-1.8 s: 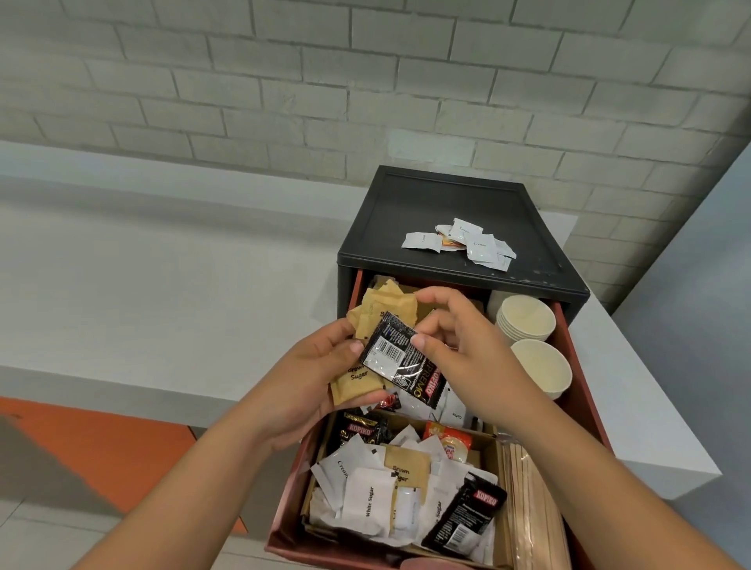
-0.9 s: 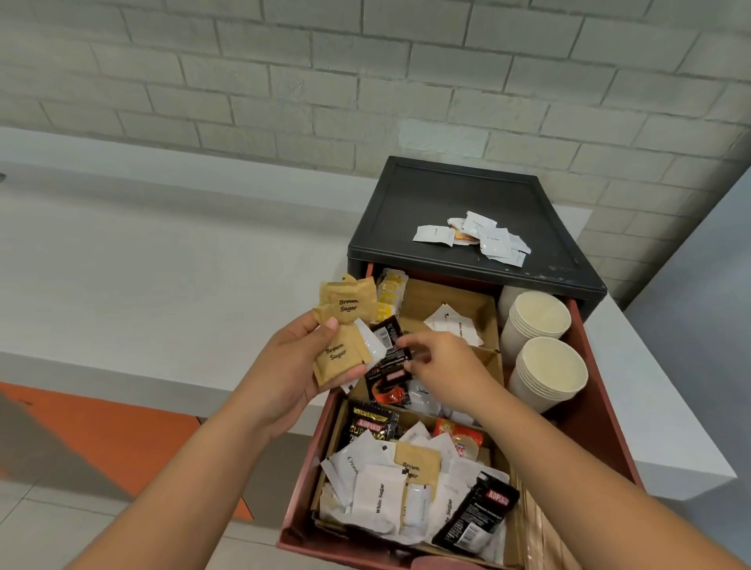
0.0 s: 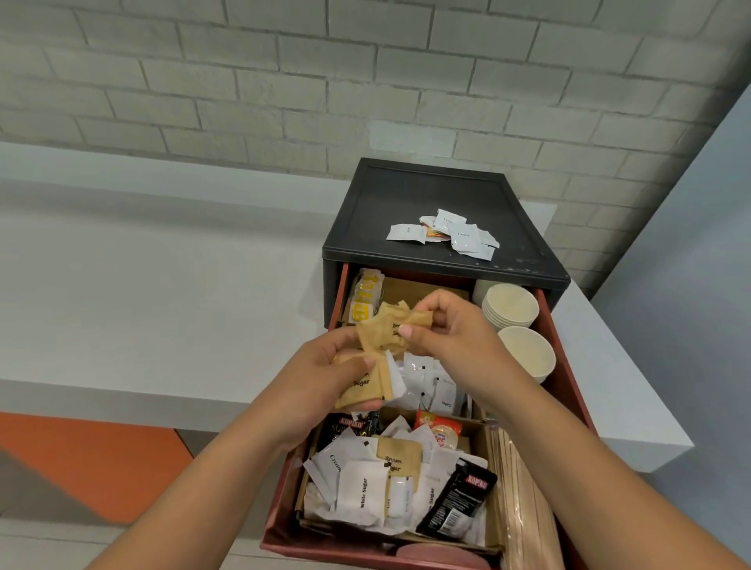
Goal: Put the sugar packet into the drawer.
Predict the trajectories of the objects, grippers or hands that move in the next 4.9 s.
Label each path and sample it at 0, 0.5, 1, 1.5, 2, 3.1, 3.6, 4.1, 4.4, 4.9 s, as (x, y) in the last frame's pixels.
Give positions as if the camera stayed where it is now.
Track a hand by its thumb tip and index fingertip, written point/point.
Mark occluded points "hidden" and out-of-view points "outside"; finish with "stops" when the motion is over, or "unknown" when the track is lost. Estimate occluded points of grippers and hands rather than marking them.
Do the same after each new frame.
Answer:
brown sugar packet: (392, 328) (403, 307) (390, 322) hidden hidden hidden hidden hidden hidden hidden
brown sugar packet: (363, 381) (351, 354) (344, 348) (377, 336) (385, 333) hidden (403, 325) stops
white coffee packet: (395, 377) (379, 341) (371, 338) (381, 352) (391, 366) (368, 328) (423, 376) (417, 389) stops
bunch of mixed white packets: (367, 479) (367, 479) (367, 479) (367, 479) (367, 479) (367, 479) (367, 479) (367, 479) (350, 479) (359, 477)
left hand: (373, 359)/(387, 334) (357, 354)/(350, 294) (346, 344)/(341, 286) (389, 341)/(376, 289) (388, 363)/(387, 288) (360, 321)/(366, 327) (369, 340)/(380, 311) (359, 342)/(378, 320) stops
right hand: (397, 327)/(406, 321) (417, 308)/(418, 302) (393, 301)/(402, 295) (380, 349)/(391, 319) (386, 328)/(382, 326) (374, 305)/(368, 308) (435, 372)/(422, 348) (359, 535)/(334, 414) (355, 496)/(337, 420) (358, 498)/(337, 437)

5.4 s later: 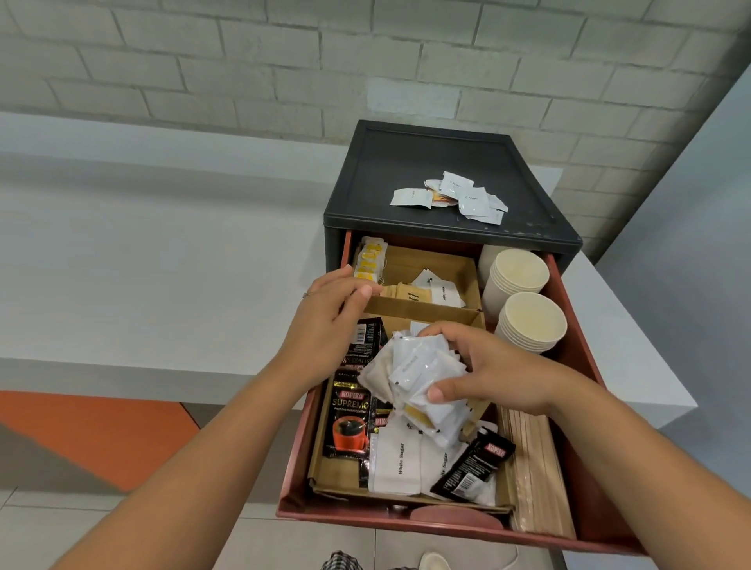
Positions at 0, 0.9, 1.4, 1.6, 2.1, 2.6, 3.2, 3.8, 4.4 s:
bunch of mixed white packets: (419, 378) (445, 364) (447, 362) (446, 365) (390, 444) stops
tea bag with yellow tag: (377, 375) (408, 340) (392, 324) (393, 324) (397, 332) (401, 313) (401, 320) (416, 315) (408, 316)
left hand: (366, 285)/(388, 288) (402, 352)/(402, 327) (378, 320)/(382, 318) (379, 322)/(390, 310) (376, 317)/(387, 322) (382, 309)/(395, 307) (401, 320)/(418, 319) (407, 320)/(419, 318) (391, 310)/(402, 311)
right hand: (426, 396)/(410, 347) (454, 370)/(434, 328) (452, 367)/(435, 328) (447, 371)/(431, 333) (396, 431)/(379, 374) (439, 309)/(414, 292) (427, 313)/(416, 307) (444, 286)/(426, 278) (419, 340)/(408, 306)

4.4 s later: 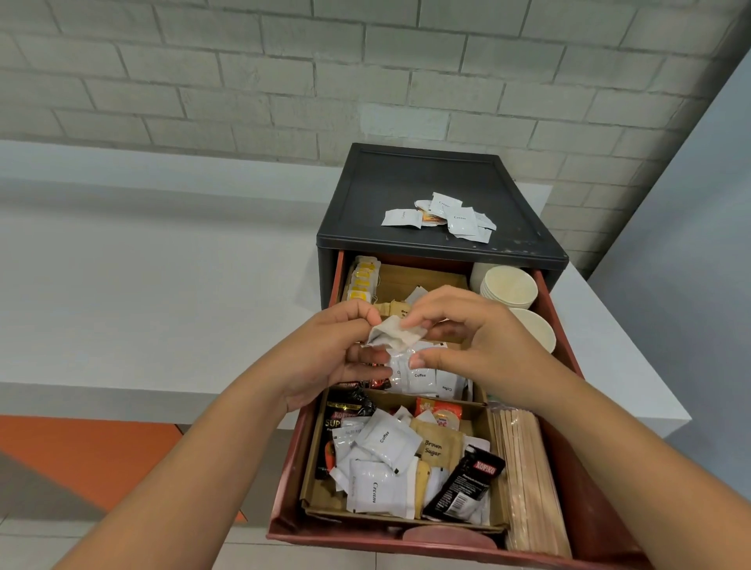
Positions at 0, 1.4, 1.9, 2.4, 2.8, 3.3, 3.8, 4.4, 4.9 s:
bunch of mixed white packets: (383, 463) (383, 463) (383, 463) (383, 463) (383, 463) (383, 463) (383, 463) (383, 463) (359, 472)
tea bag with yellow tag: (395, 335) (407, 352) (395, 345) (390, 286) (359, 298) stops
left hand: (381, 329)/(391, 330) (381, 320)/(390, 308) (395, 325)/(400, 324) (348, 307)/(346, 264) (342, 310)/(349, 270) stops
right hand: (407, 358)/(396, 325) (409, 333)/(406, 343) (395, 327)/(398, 304) (398, 279)/(397, 280) (359, 287)/(360, 289) (357, 306)/(364, 292) (375, 291)/(364, 276) (381, 385)/(374, 372) (371, 501)/(358, 433)

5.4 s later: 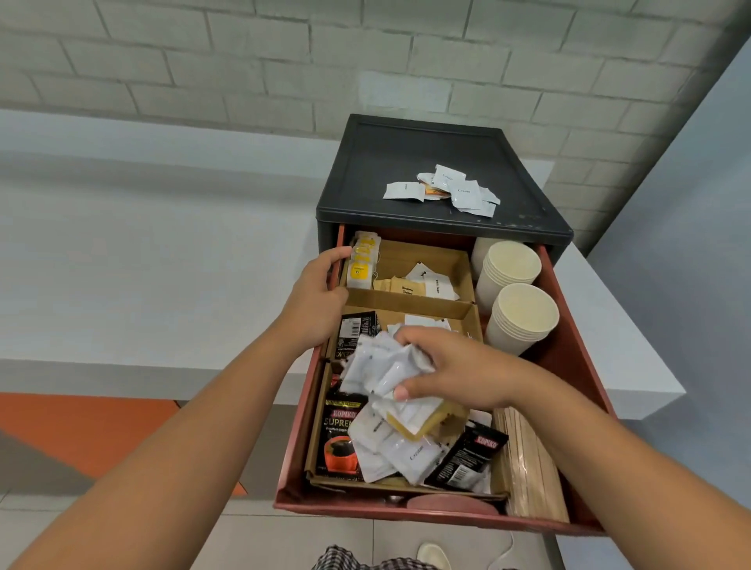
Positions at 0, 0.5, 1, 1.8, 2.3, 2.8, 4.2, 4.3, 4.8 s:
bunch of mixed white packets: (393, 376) (428, 314) (406, 297) (376, 267) (382, 270) (391, 274) stops
small white packet: hidden (440, 308) (429, 313) (431, 325) (438, 331) hidden hidden hidden hidden
white cream packet: hidden hidden hidden (393, 274) (397, 275) (407, 261) (422, 180) stops
white cream packet: hidden hidden hidden hidden hidden hidden (390, 262) (394, 253) (433, 188)
brown sugar packet: (420, 421) (432, 365) (407, 365) (393, 322) (397, 326) (401, 334) (401, 332) stops
left hand: (341, 285)/(350, 244) (383, 251)/(388, 235) (414, 306)/(423, 283) (383, 265)/(382, 243) (389, 268)/(387, 245) (395, 280)/(400, 252) (393, 295)/(399, 256) (393, 293)/(399, 260) (391, 290)/(387, 254)
right hand: (389, 393)/(390, 360) (425, 322)/(419, 291) (388, 340)/(418, 256) (427, 333)/(429, 313) (439, 295)/(425, 291) (399, 284)/(413, 272) (383, 266)/(392, 230) (387, 258)/(396, 225) (439, 180)/(442, 179)

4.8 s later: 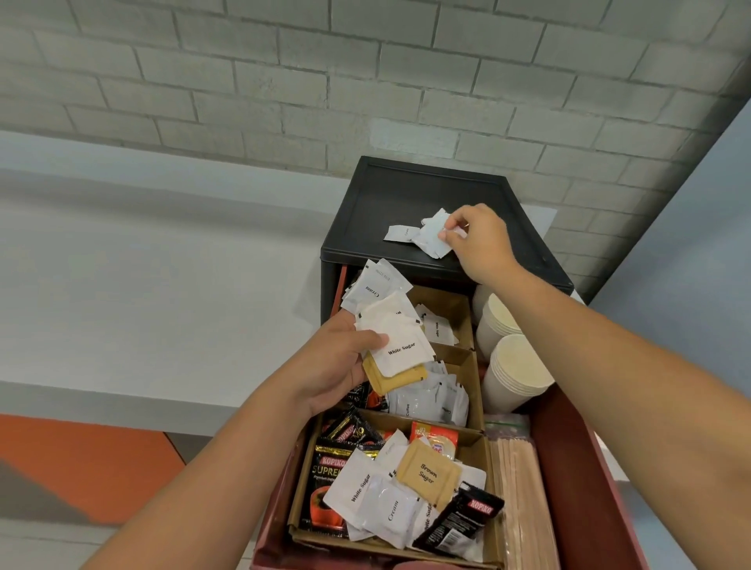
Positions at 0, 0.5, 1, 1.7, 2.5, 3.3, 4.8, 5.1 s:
bunch of mixed white packets: (386, 320) (384, 316) (373, 305) (375, 308) (371, 304) (370, 303) (365, 294) (366, 291)
white sugar packet: (401, 347) (404, 346) (436, 299) (440, 336) hidden hidden hidden hidden
brown sugar packet: (394, 375) (393, 375) (387, 363) (383, 429) (414, 320) hidden hidden hidden
pair of white sugar packets: hidden hidden (384, 319) (386, 330) (382, 326) (386, 330) (426, 309) (410, 333)
white cream packet: (375, 288) (371, 287) (360, 285) stops
left hand: (389, 336)/(387, 300) (389, 331)/(392, 302) (377, 322)/(374, 298) (380, 324)/(378, 296) (378, 320)/(371, 293) (380, 317)/(375, 288) (367, 302)/(373, 283) (368, 303)/(377, 287)
right hand: (442, 228)/(444, 227) (397, 355)/(398, 295) (448, 290)/(439, 291) (386, 416)/(385, 392) (423, 312)/(413, 310) (385, 323)/(400, 292) (436, 311)/(432, 300) (423, 327)/(415, 322)

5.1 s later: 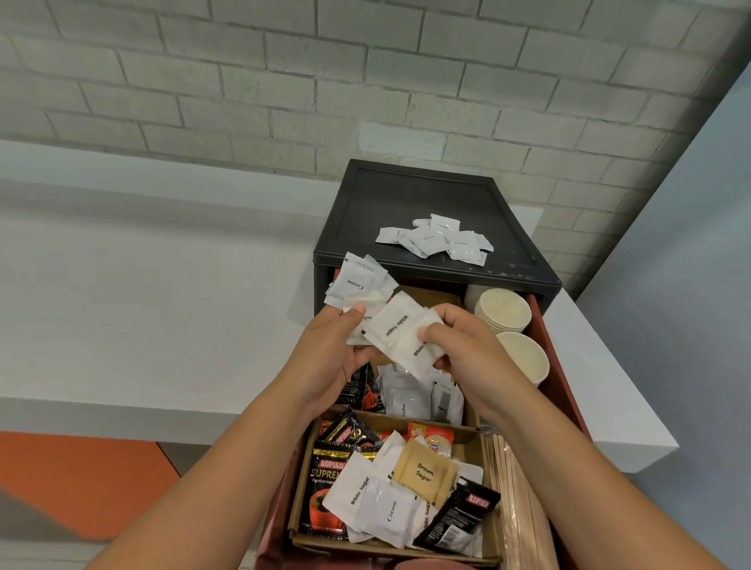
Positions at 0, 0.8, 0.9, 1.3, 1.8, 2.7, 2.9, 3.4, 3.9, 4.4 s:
bunch of mixed white packets: (360, 293) (347, 291) (348, 291) (362, 297) (377, 309) (379, 317) (375, 318) (377, 312) (376, 329) (383, 329)
pair of white sugar packets: (405, 334) (436, 312) (436, 313) (436, 316) (436, 322) (436, 322) (436, 322) (436, 322) hidden hidden
white cream packet: (353, 283) (340, 277) (340, 277) (355, 282) (416, 246) (434, 237) stops
white coffee packet: hidden hidden hidden hidden (374, 295) (383, 296) (399, 285) (437, 380) (437, 380) hidden
white coffee packet: hidden hidden hidden hidden hidden hidden (366, 299) (378, 293) (428, 329) (399, 390)
left hand: (363, 305)/(371, 289) (347, 298)/(356, 278) (348, 297)/(356, 277) (362, 304)/(374, 286) (374, 313)/(380, 292) (380, 314)/(385, 290) (378, 315)/(384, 293) (376, 313)/(379, 291) (375, 316)/(383, 304) (378, 317)/(394, 311)
right hand: (418, 327)/(409, 323) (434, 317)/(455, 303) (431, 328)/(456, 302) (394, 269)/(394, 252) (425, 233)/(433, 218) (384, 277)/(381, 274) (406, 266)/(406, 265) (432, 323)/(418, 314) (440, 317)/(443, 302) (389, 327)/(389, 324)

